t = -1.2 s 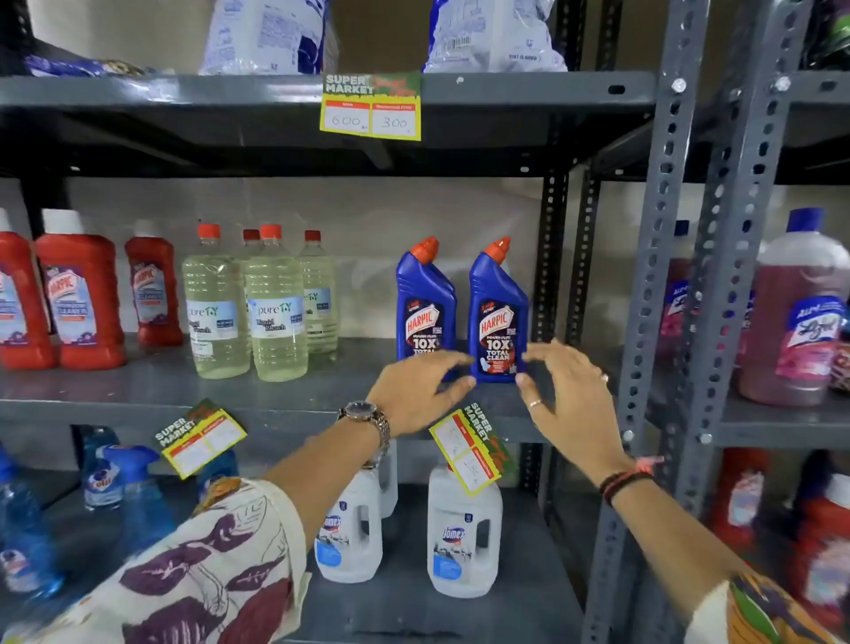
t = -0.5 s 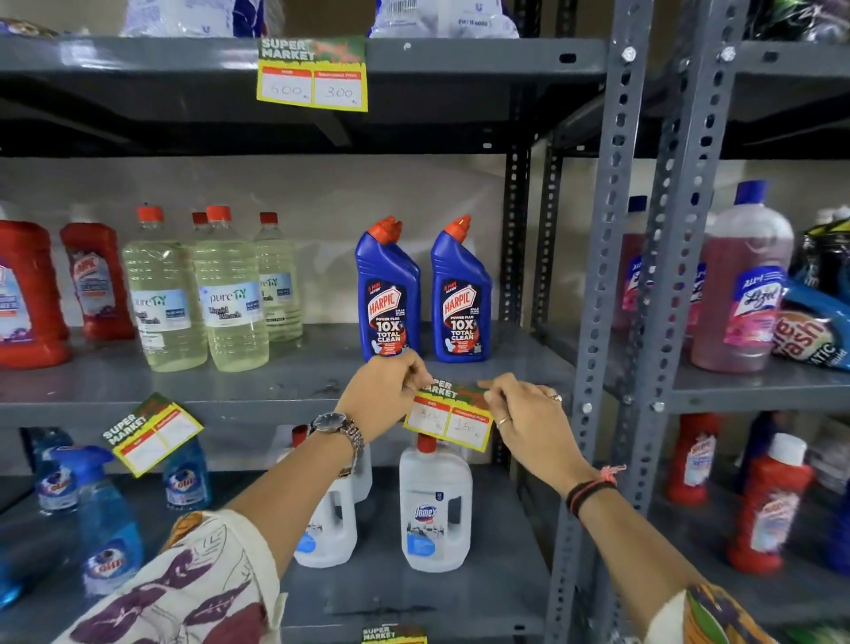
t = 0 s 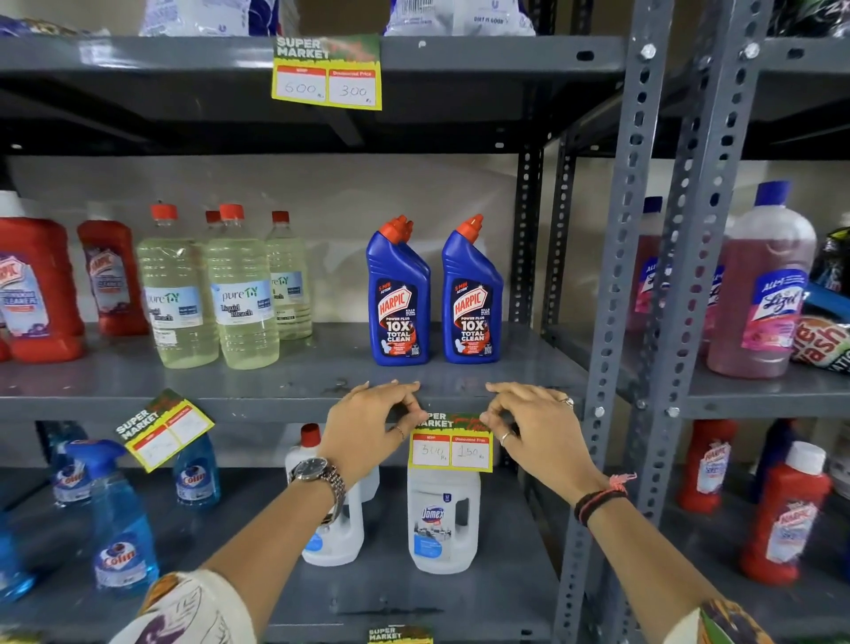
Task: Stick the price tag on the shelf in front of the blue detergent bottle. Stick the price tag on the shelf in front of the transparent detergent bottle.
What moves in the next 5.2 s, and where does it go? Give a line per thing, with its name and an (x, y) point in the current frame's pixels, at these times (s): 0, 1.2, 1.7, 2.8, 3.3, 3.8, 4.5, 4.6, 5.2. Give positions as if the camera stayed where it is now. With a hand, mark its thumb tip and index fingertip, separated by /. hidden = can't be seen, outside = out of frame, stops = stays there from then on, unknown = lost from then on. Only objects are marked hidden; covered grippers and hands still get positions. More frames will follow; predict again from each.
yellow supermarket price tag: (165, 430) (165, 430) (165, 430) (150, 433) (135, 448) (148, 427) stops
left hand: (425, 415)/(416, 415) (384, 406)/(378, 388) (105, 401)/(114, 398) (109, 418)/(117, 423) (96, 411)/(111, 420) (108, 394)/(121, 403) (137, 400)/(104, 396) (135, 403)/(105, 399) outside
right hand: (485, 415)/(490, 420) (493, 402)/(501, 394) (284, 378)/(292, 363) (176, 397)/(182, 405) (171, 418)/(171, 426) (183, 402)/(185, 411) (160, 397)/(174, 388) (175, 398)/(178, 391) (162, 402)/(128, 376)

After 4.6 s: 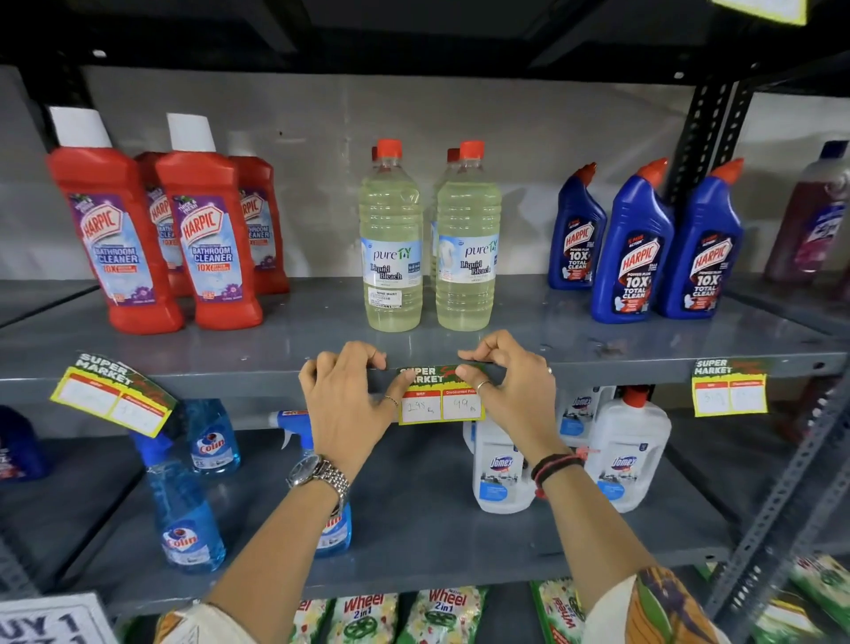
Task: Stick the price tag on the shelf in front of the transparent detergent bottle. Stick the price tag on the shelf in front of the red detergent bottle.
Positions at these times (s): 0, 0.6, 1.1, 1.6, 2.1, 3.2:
yellow supermarket price tag: (114, 394) (114, 394) (135, 396) (140, 400) (146, 416) (155, 407)
left hand: (408, 374)/(377, 370) (222, 352)/(219, 335) (92, 354)/(94, 364) (57, 370)/(56, 381) (80, 386)/(64, 392) (84, 386)/(61, 384)
right hand: (461, 367)/(479, 360) (460, 372)/(428, 345) (161, 403)/(178, 394) (152, 370)/(148, 382) (158, 400)/(160, 407) (192, 380)/(174, 372)

